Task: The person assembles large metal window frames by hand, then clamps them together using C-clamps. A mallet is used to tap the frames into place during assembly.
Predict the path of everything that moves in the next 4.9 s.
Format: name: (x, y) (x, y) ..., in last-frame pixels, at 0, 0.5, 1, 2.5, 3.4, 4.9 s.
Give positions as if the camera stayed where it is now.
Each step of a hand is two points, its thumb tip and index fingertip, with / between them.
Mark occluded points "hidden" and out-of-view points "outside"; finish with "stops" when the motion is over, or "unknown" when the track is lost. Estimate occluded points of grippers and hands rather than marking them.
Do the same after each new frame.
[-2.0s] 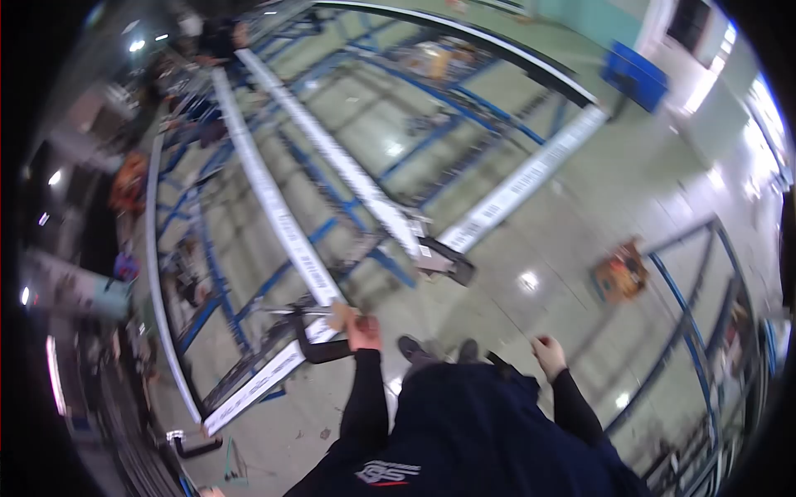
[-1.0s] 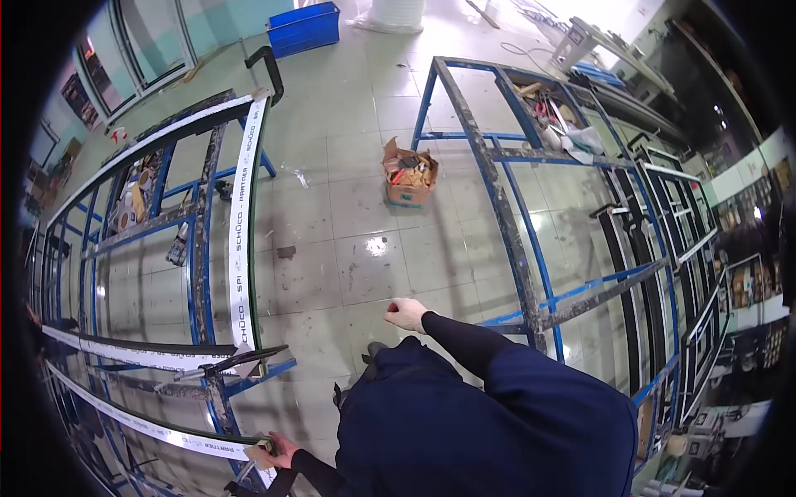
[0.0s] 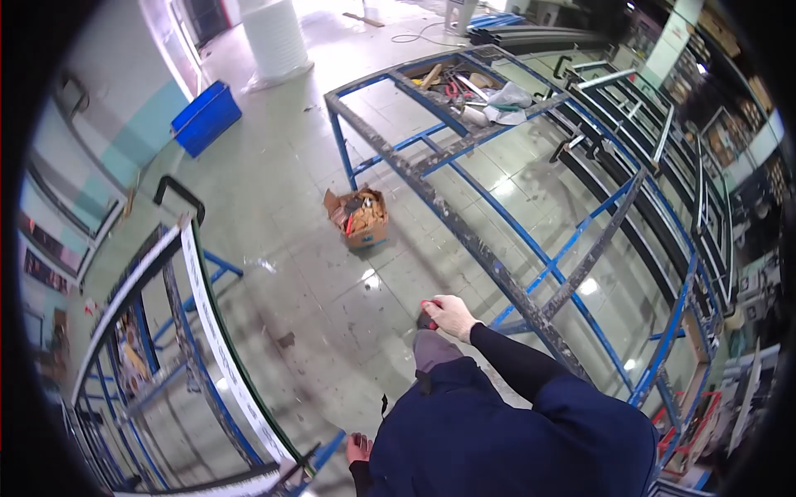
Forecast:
green and yellow soft-faced mallet: hidden (483, 80) (465, 72) (434, 217) (432, 208) (356, 353)
small wooden block: hidden hidden (438, 103) (438, 103) (438, 103) (437, 301)
left hand: (345, 433)/(355, 439) (367, 287)/(364, 287) (367, 150)/(367, 161) (448, 79)/(449, 83) (456, 86)/(453, 80) (447, 299)/(444, 310)
right hand: (425, 307)/(429, 310) (498, 173)/(502, 167) (471, 94)/(477, 88) (421, 232)/(409, 233) (419, 222)/(409, 222) (363, 344)/(349, 338)

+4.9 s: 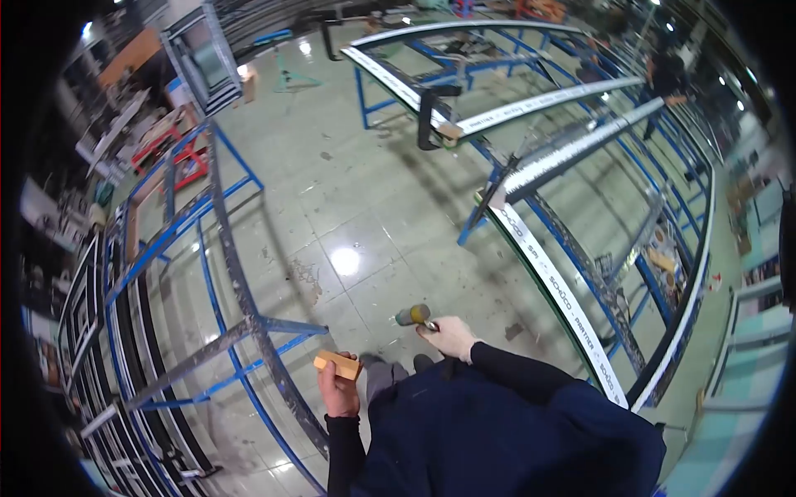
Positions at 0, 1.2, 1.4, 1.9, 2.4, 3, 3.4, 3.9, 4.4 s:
green and yellow soft-faced mallet: (420, 319) (476, 152) (476, 144) (477, 132) (470, 127) (470, 126) (472, 124) (465, 120) (467, 119)
small wooden block: (338, 364) (452, 157) (453, 148) (458, 134) (460, 130) (455, 132) (456, 142) stops
left hand: (327, 363)/(333, 354) (448, 141)/(447, 144) (451, 143)/(450, 146) (451, 144)/(450, 147) (442, 149)/(445, 154) (451, 126)/(458, 135) (456, 135)/(457, 143) stops
right hand: (418, 330)/(434, 336) (456, 154)/(469, 162) (458, 144)/(469, 152) (459, 130)/(469, 139) (455, 127)/(467, 133) (449, 127)/(461, 133) (464, 126)/(474, 128) (458, 124)/(465, 122) (458, 122)/(465, 119)

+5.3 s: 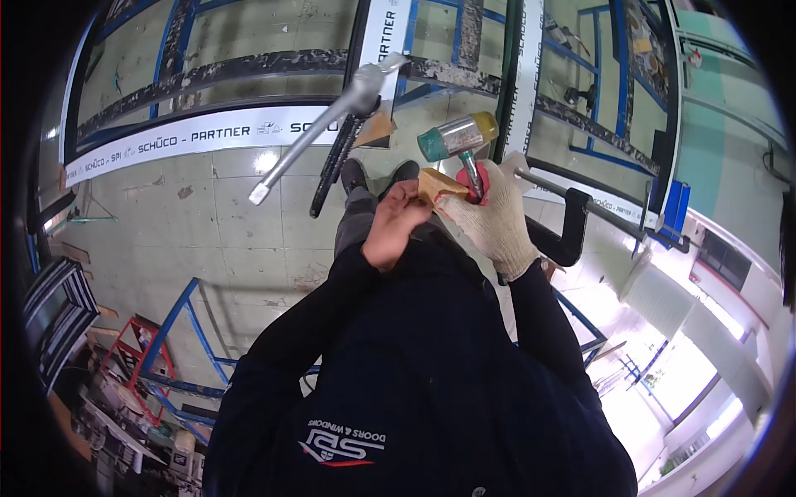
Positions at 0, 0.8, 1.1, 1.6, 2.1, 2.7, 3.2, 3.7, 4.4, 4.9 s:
green and yellow soft-faced mallet: (463, 149) (485, 165) (484, 163) (466, 149) (419, 117) (434, 144) (428, 152) (435, 150) (449, 142) (423, 148)
small wooden block: (439, 188) (457, 209) (457, 208) (442, 193) (409, 155) hidden hidden hidden (405, 163) (393, 157)
left hand: (427, 202)/(423, 185) (382, 146)/(376, 141) (377, 147)/(372, 143) (432, 219)/(425, 188) (416, 191)/(408, 159) (413, 167)/(409, 149) (411, 166)/(409, 150) (409, 166)/(407, 150) (420, 184)/(402, 162) (402, 169)/(396, 155)
right hand: (443, 200)/(467, 180) (458, 216)/(477, 200) (457, 216)/(477, 199) (443, 205)/(463, 186) (397, 170)/(418, 152) (437, 184)/(442, 157) (431, 184)/(431, 151) (437, 187)/(436, 155) (442, 176)/(453, 161) (432, 186)/(439, 156)

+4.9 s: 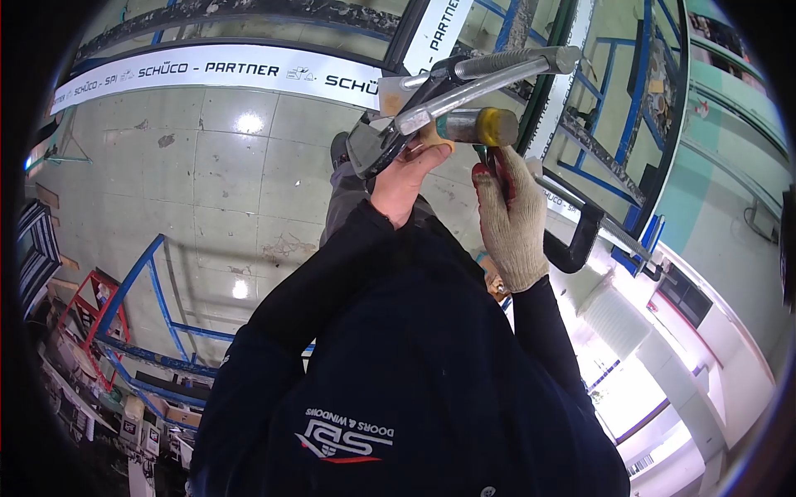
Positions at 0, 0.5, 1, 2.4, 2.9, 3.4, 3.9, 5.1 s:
green and yellow soft-faced mallet: (480, 134) (482, 137) (513, 142) (505, 150) (497, 144) (479, 111) (476, 126) (487, 136)
small wooden block: (433, 135) (436, 141) (459, 162) (477, 187) (421, 145) (437, 132) (456, 134) hidden
left hand: (443, 149)/(434, 134) (448, 148)/(438, 135) (463, 192)/(448, 158) (440, 166)/(446, 162) (417, 159)/(411, 139) (411, 143)/(410, 126) (416, 139)/(430, 132) (419, 128)/(447, 114)
right hand: (482, 174)/(492, 146) (480, 177)/(488, 143) (472, 181)/(497, 163) (483, 192)/(497, 174) (485, 174)/(491, 169) (441, 142)/(462, 126) (445, 135)/(460, 125) (488, 172)/(488, 152)

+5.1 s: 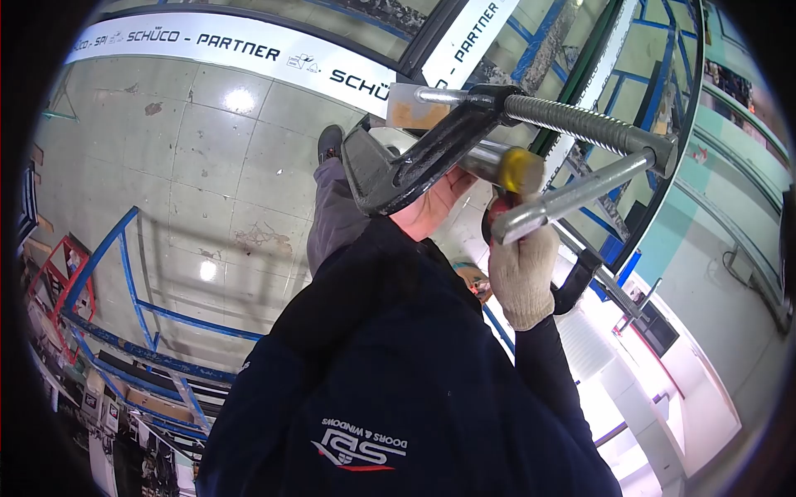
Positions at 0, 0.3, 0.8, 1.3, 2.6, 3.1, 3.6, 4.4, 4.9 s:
green and yellow soft-faced mallet: (505, 171) (498, 184) (498, 172) (529, 186) (534, 246) (537, 253) (533, 249) (530, 246) (525, 240)
left hand: (429, 148)/(462, 137) (432, 150)/(458, 132) (431, 148)/(458, 133) (431, 157)/(462, 150) (418, 138)/(410, 133) (416, 136)/(414, 136) (424, 136)/(414, 131) (391, 189)/(431, 137) (390, 188)/(432, 138)
right hand: (499, 212)/(502, 190) (492, 217)/(503, 182) (495, 213)/(501, 185) (486, 218)/(510, 194) (508, 276)/(531, 247) (514, 283)/(535, 251) (511, 281)/(529, 252) (509, 283)/(525, 258) (505, 279)/(520, 254)

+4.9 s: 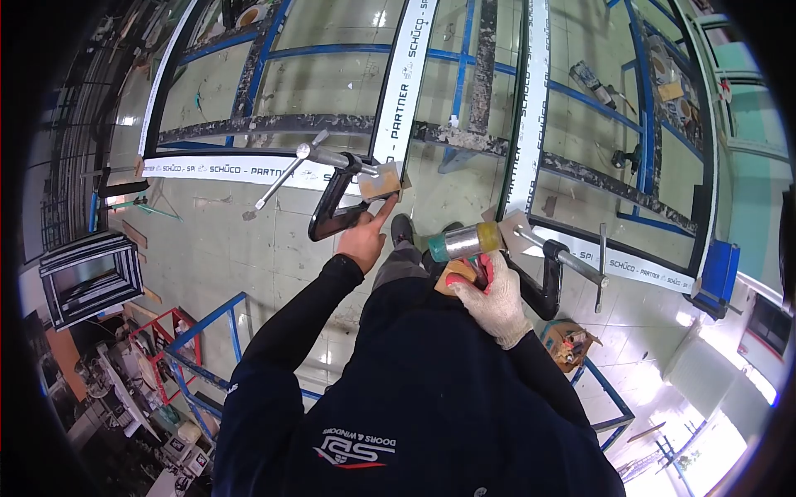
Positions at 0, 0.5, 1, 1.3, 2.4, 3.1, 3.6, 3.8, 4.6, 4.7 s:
green and yellow soft-faced mallet: (466, 247) (462, 243) (457, 238) (458, 240) (476, 246) (476, 244) (439, 230) (429, 221) (374, 219) (374, 218)
small wooden block: (455, 277) (446, 273) (439, 267) (446, 267) (472, 265) (471, 263) (433, 250) (394, 224) (384, 204) (385, 204)
left hand: (380, 239)/(392, 197) (383, 238)/(391, 198) (382, 233)/(389, 198) (377, 232)/(387, 200) (379, 229)/(389, 197) (381, 231)/(390, 196) (421, 268)/(421, 238) (395, 234)/(385, 216) (386, 224)/(363, 207) (385, 225)/(361, 208)
right hand: (450, 283)/(473, 262) (442, 277)/(466, 253) (435, 271)/(460, 249) (440, 273)/(465, 251) (465, 271)/(479, 252) (463, 274)/(479, 254) (427, 258)/(445, 239) (422, 241)/(437, 218) (395, 250)/(391, 219) (395, 248)/(390, 219)

